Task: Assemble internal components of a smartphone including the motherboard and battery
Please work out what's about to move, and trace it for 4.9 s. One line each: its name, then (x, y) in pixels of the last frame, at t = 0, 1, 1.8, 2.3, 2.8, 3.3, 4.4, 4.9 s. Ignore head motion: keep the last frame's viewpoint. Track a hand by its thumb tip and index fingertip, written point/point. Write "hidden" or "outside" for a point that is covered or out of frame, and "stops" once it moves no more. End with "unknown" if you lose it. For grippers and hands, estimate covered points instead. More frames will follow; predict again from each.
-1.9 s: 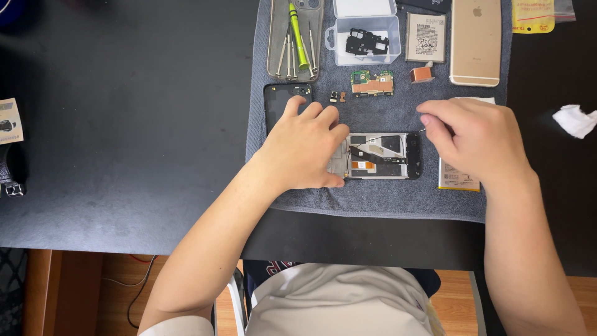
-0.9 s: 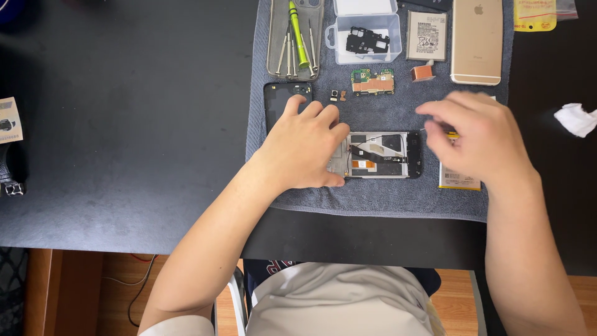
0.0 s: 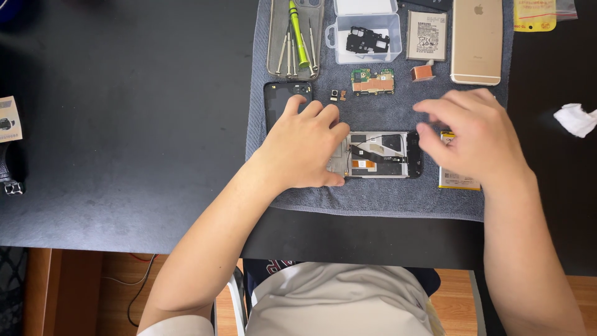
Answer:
small silver precision screwdriver: (434, 122) (443, 106) (476, 91) stops
left hand: (341, 183)/(334, 137) (361, 136)/(370, 141) (407, 134)/(401, 149) (414, 133)/(405, 149) (390, 99)/(386, 103) (395, 127)/(387, 129) (419, 138)/(409, 145) (416, 138)/(417, 138)
right hand: (426, 122)/(418, 111) (446, 106)/(439, 103) (483, 93)/(471, 88) stops

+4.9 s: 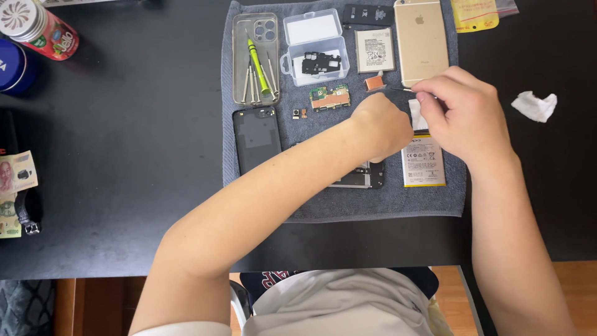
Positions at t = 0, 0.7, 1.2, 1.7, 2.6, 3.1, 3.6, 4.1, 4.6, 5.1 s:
small silver precision screwdriver: (416, 91) (415, 92) (416, 93) (418, 101) (396, 134) stops
left hand: (383, 142)/(386, 142) (369, 127)/(358, 120) (302, 64)/(300, 65) (318, 113)/(305, 110) (325, 193)/(322, 146) stops
right hand: (426, 92)/(415, 90) (424, 94)/(414, 91) (424, 95)/(413, 93) (421, 102)/(410, 101) (404, 132)/(397, 128) (389, 128)/(387, 129) (390, 137)/(376, 124) (382, 132)/(384, 126) (401, 138)/(379, 127) (391, 132)/(376, 126)

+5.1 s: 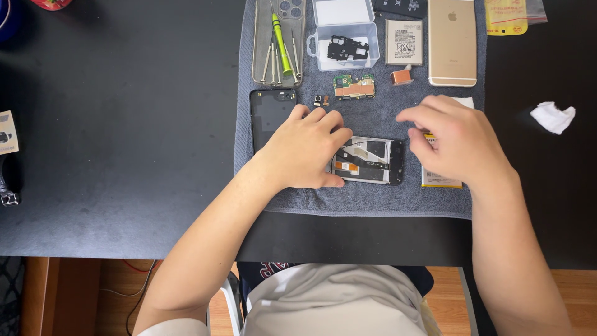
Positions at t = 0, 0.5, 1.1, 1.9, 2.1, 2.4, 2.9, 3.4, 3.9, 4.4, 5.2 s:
small silver precision screwdriver: (420, 132) (416, 136) (415, 135) (421, 131) (420, 128) (427, 124) (441, 113) (444, 115) (444, 115) (443, 117) (441, 108)
left hand: (340, 185)/(340, 140) (340, 186)/(343, 139) (340, 185)/(341, 140) (389, 142)/(386, 138) (381, 136)/(384, 139) (391, 131)/(395, 139) (415, 142)/(412, 148) (410, 141)/(403, 152) (408, 136)/(402, 149) (321, 46)/(317, 44) (352, 192)/(365, 133)
right hand: (417, 129)/(401, 121) (418, 125)/(406, 118) (416, 121)/(413, 121) (423, 131)/(410, 120) (423, 131)/(411, 123) (427, 130)/(423, 127) (440, 120)/(436, 121) (447, 107)/(438, 106) (448, 105)/(437, 104) (442, 111)/(436, 104) (435, 111)/(430, 106)

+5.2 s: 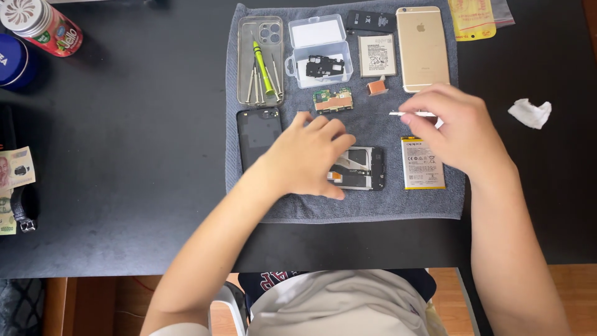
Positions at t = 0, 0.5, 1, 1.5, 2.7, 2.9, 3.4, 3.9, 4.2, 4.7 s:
opened smartphone chassis: (340, 168) (335, 153) stops
small silver precision screwdriver: (413, 114) (392, 139) (403, 145) (401, 145) (390, 155) (384, 151) stops
left hand: (339, 199)/(347, 142) (339, 178)/(327, 137) stops
right hand: (408, 117)/(403, 112) (399, 131)/(393, 137) (407, 136)/(400, 141) (406, 137)/(398, 141) (391, 153)/(376, 153) (385, 146)/(384, 148) (382, 150)/(389, 154) (392, 154)/(372, 149) (387, 146)/(382, 147) (384, 153)/(378, 146)

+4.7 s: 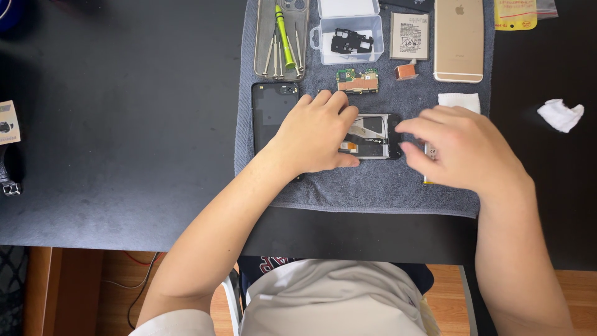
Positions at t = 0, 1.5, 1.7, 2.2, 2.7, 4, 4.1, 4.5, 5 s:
small silver precision screwdriver: (410, 141) (413, 140) (410, 139) (414, 141) (440, 112) (437, 100) stops
left hand: (355, 165)/(345, 120) (356, 164)/(345, 120) (356, 165)/(346, 120) (355, 164)/(346, 120) (372, 140)/(366, 138) (405, 154)/(405, 158) (396, 157)/(402, 158) (392, 155)/(399, 156) (407, 150)/(400, 158)
right hand: (407, 143)/(402, 135) (426, 142)/(401, 135) (406, 141)/(407, 136) (421, 146)/(403, 136) (440, 108)/(428, 105) (447, 102)/(436, 102) stops

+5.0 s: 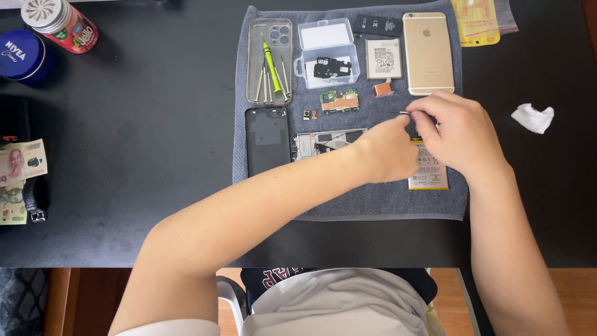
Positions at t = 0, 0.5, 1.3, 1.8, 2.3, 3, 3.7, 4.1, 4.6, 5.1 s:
small silver precision screwdriver: (410, 113) (411, 112) (410, 114) (415, 126) (387, 153) (383, 157) (377, 158) (377, 159) (375, 157) (375, 153)
left hand: (394, 160)/(388, 168) (385, 163)/(386, 162) (295, 65)/(313, 64) (329, 99)/(326, 93) (343, 176)/(345, 131) stops
right hand: (419, 113)/(411, 114) (420, 112)/(412, 112) (417, 115)/(409, 115) (415, 122)/(406, 127) (389, 151)/(386, 156) (389, 154)/(386, 160) (383, 155)/(377, 159) (382, 156)/(371, 160) (383, 153)/(372, 154) (381, 149)/(383, 153)

